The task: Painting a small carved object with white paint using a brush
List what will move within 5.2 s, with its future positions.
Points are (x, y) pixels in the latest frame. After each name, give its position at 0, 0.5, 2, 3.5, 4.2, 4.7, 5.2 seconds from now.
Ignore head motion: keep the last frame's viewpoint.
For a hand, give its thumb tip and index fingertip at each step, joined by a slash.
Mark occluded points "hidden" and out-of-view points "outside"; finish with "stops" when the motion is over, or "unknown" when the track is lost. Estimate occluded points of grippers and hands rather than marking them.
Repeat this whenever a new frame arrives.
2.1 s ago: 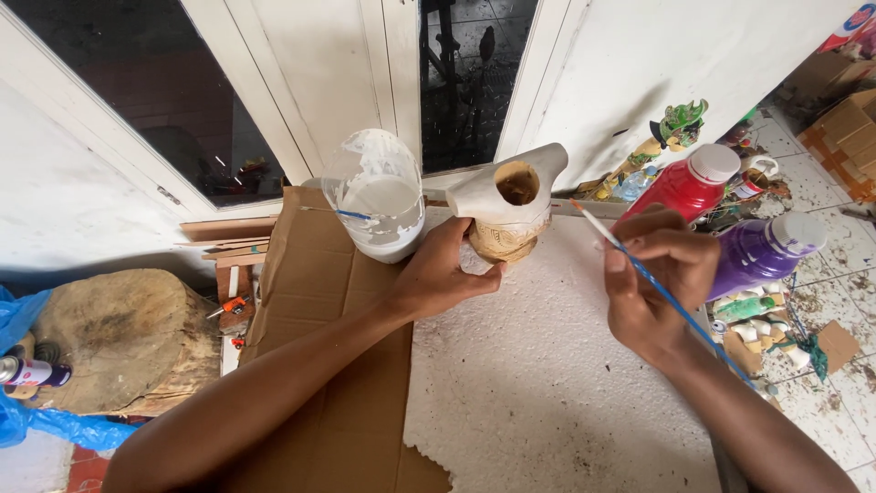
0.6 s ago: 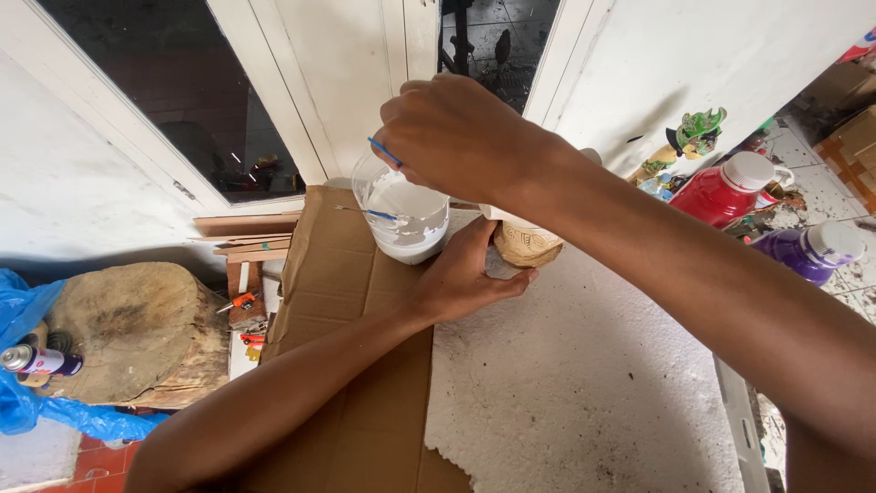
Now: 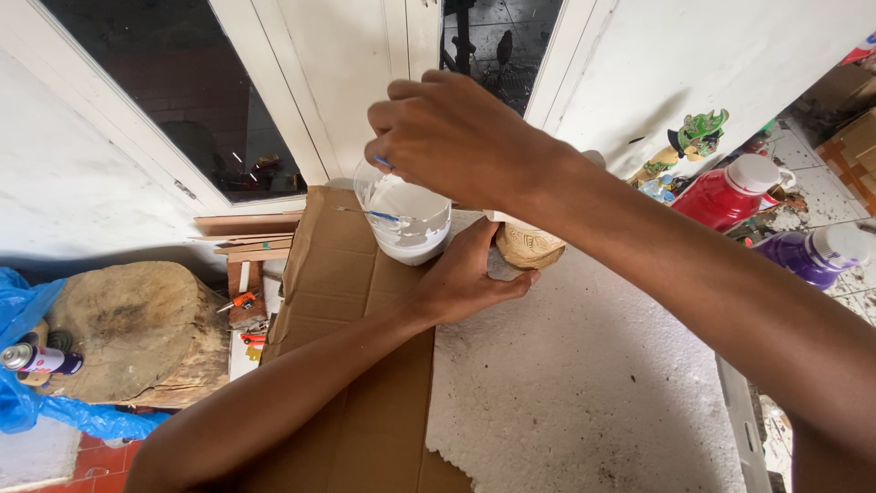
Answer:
carved wooden figure with white top: (528, 238) (528, 238) (544, 206) (538, 207) (535, 203) (544, 203) (542, 203)
blue-handled paintbrush: (383, 163) (391, 166) (665, 313) (676, 286) (662, 297) (639, 302) (654, 299)
right hand: (408, 149)/(413, 170) (413, 154)/(427, 176) (614, 276)/(615, 284) (630, 241)/(623, 248) (615, 258)/(607, 265) (589, 270)/(583, 276) (601, 262)/(604, 272)

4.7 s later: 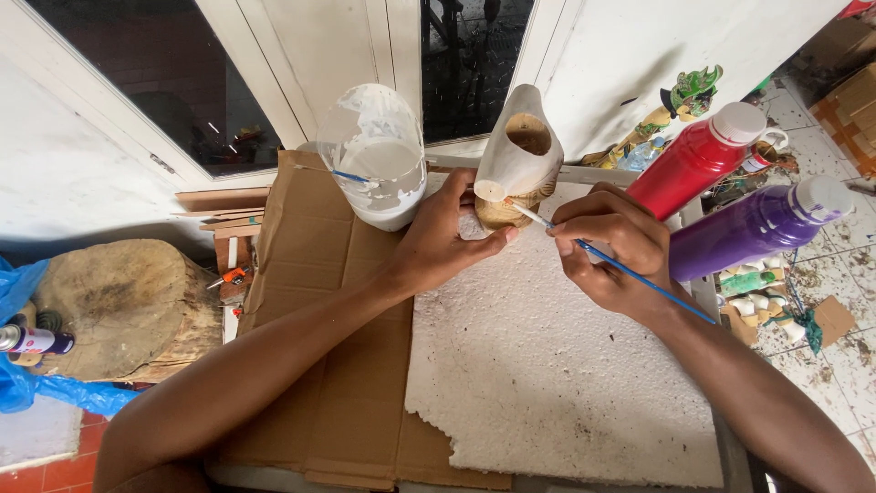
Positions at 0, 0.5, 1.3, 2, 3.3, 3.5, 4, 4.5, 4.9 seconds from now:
carved wooden figure with white top: (519, 162) (517, 162) (513, 164) (509, 165) (495, 201) (499, 200) (495, 202) (513, 176) (519, 164)
blue-handled paintbrush: (610, 260) (627, 257) (641, 251) (649, 244) (476, 87) (385, 84) (369, 102) (640, 60) (704, 224)
right hand: (562, 229)/(555, 236) (575, 221)/(578, 231) (594, 217)/(595, 225) (596, 207)/(596, 211) (432, 101)/(417, 109) (394, 108)/(390, 113) (396, 102)/(413, 122) (593, 41)/(563, 31) (656, 201)/(687, 199)

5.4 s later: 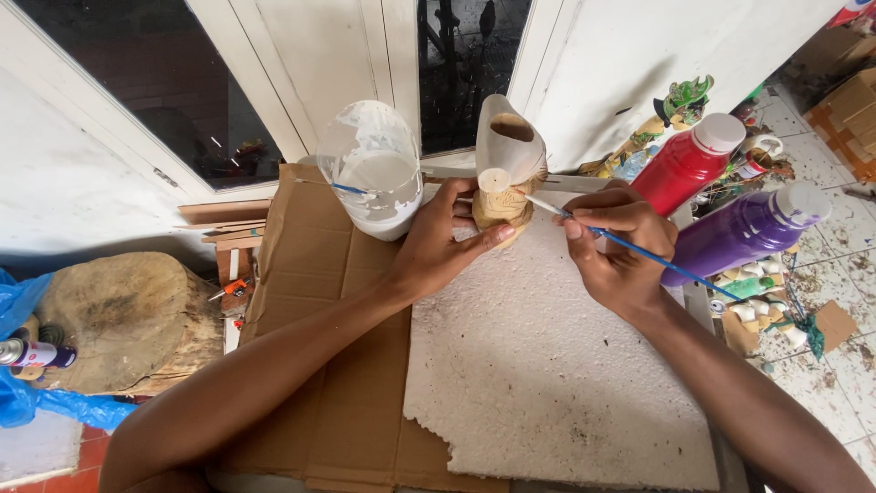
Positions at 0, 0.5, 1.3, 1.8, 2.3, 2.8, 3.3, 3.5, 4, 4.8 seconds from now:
carved wooden figure with white top: (508, 167) (507, 168) (508, 168) (509, 168) (507, 167) (506, 168) (511, 170) (510, 175) (505, 177) (499, 184)
blue-handled paintbrush: (626, 244) (645, 230) (624, 251) (604, 254) (633, 241) (640, 240) (654, 229) (637, 249) (641, 231) (646, 250)
left hand: (508, 233)/(484, 185) (509, 234)/(484, 187) (510, 234)/(483, 185) (512, 233)/(484, 186) (509, 232)/(482, 186) (509, 233)/(483, 187) (509, 240)/(486, 187) (510, 242)/(488, 188) (502, 243)/(487, 189) (494, 254)/(495, 193)
right hand: (569, 214)/(579, 220) (593, 193)/(601, 199) (565, 218)/(574, 224) (547, 225)/(556, 228) (573, 207)/(580, 215) (580, 203)/(586, 211) (598, 192)/(601, 195) (576, 217)/(587, 222) (589, 200)/(595, 202) (581, 218)/(589, 222)

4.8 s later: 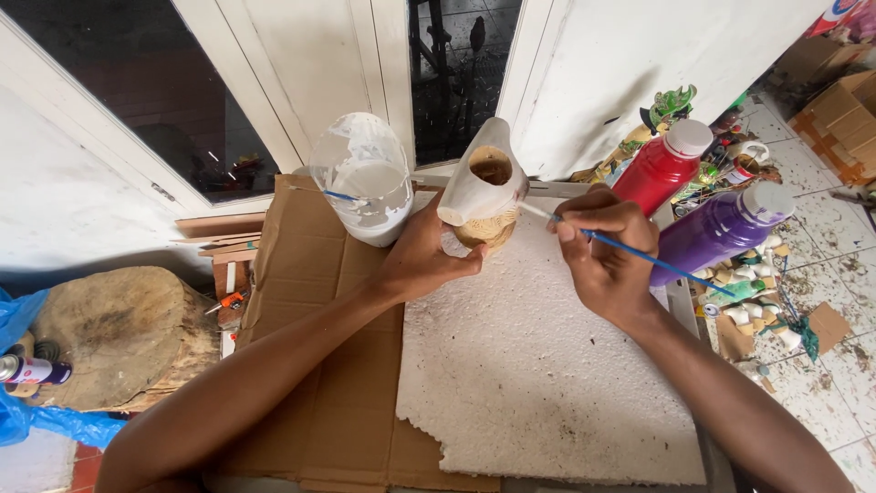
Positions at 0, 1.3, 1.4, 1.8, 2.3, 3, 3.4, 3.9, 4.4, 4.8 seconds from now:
blue-handled paintbrush: (623, 248) (645, 227) (642, 230) (610, 252) (605, 256) (614, 256) (639, 238) (625, 249) stops
right hand: (561, 219)/(569, 223) (592, 206)/(602, 209) (580, 208)/(591, 211) (552, 231)/(561, 232) (546, 231)/(555, 233) (547, 230)/(554, 230) (578, 210)/(586, 212) (563, 223)/(570, 224) (571, 219)/(578, 221) (572, 224)/(572, 226)

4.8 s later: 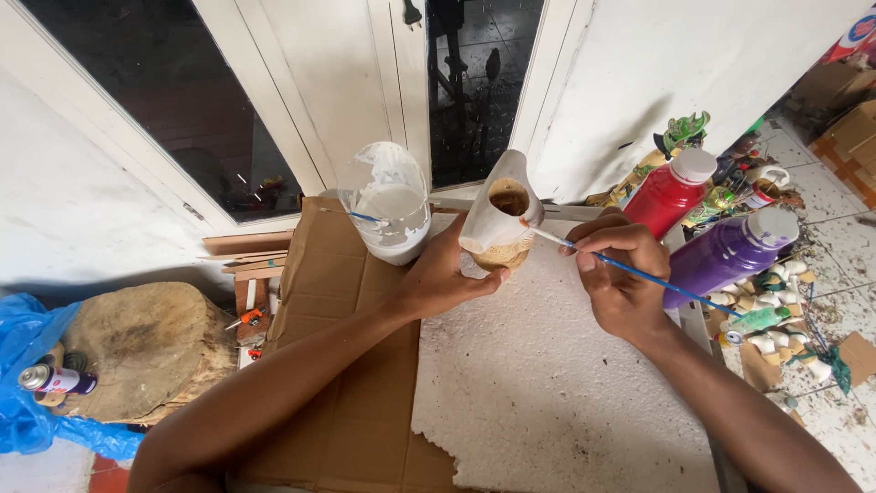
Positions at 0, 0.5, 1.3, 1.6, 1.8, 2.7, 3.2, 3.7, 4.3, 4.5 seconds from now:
carved wooden figure with white top: (501, 218) (503, 219) (499, 217) (499, 216) (501, 216) (504, 214) (505, 214) (507, 213) (503, 218) (492, 243)
blue-handled paintbrush: (627, 268) (637, 259) (643, 272) (636, 269) (647, 276) (643, 260) (616, 273) (610, 290) (613, 268) (532, 198)
right hand: (582, 246)/(583, 247) (592, 229)/(589, 230) (596, 248)/(592, 249) (586, 246)/(582, 248) (602, 260)/(591, 253) (598, 231)/(593, 232) (574, 248)/(568, 245) (565, 269)/(559, 270) (551, 249)/(552, 247) (459, 192)/(469, 184)

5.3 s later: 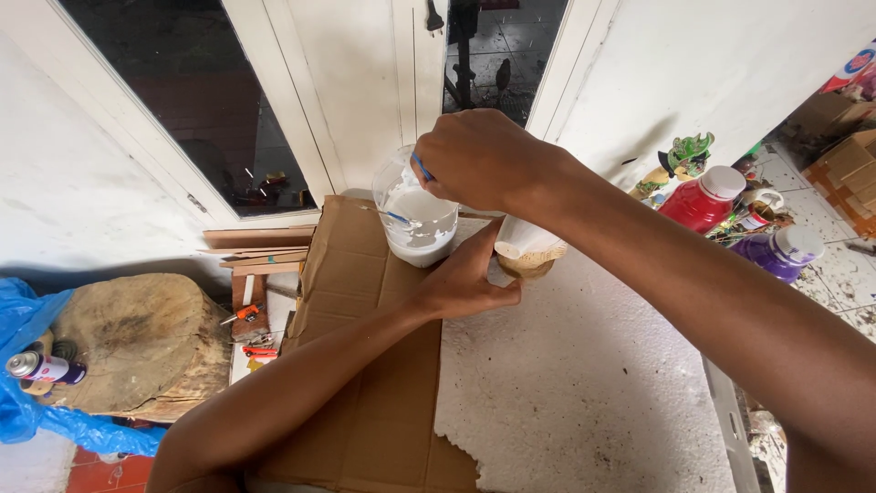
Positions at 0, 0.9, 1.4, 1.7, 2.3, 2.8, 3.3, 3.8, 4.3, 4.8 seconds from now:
carved wooden figure with white top: (528, 246) (552, 211) (534, 209) (525, 207) (551, 237) (552, 221) (549, 216) (547, 211) (542, 211) (537, 212)
blue-handled paintbrush: (423, 168) (745, 273) (726, 279) (708, 307) (695, 317) (661, 297) (650, 288) (650, 279) stops
left hand: (517, 286)/(529, 229) (545, 274)/(535, 216) (543, 267)/(518, 226) (550, 271)/(528, 213) (539, 290)/(530, 246) (555, 272)/(521, 205) (558, 267)/(521, 207) (557, 261)/(520, 205) (553, 259)/(519, 204) (551, 263)/(526, 203)
right hand: (434, 188)/(447, 184) (709, 252)/(735, 253) (701, 248)/(716, 253) (677, 276)/(694, 281) (667, 287)/(671, 288) (606, 263)/(612, 267) (596, 249)/(599, 251) (605, 242)/(605, 246) (609, 240)/(612, 242) (605, 242)/(607, 250)

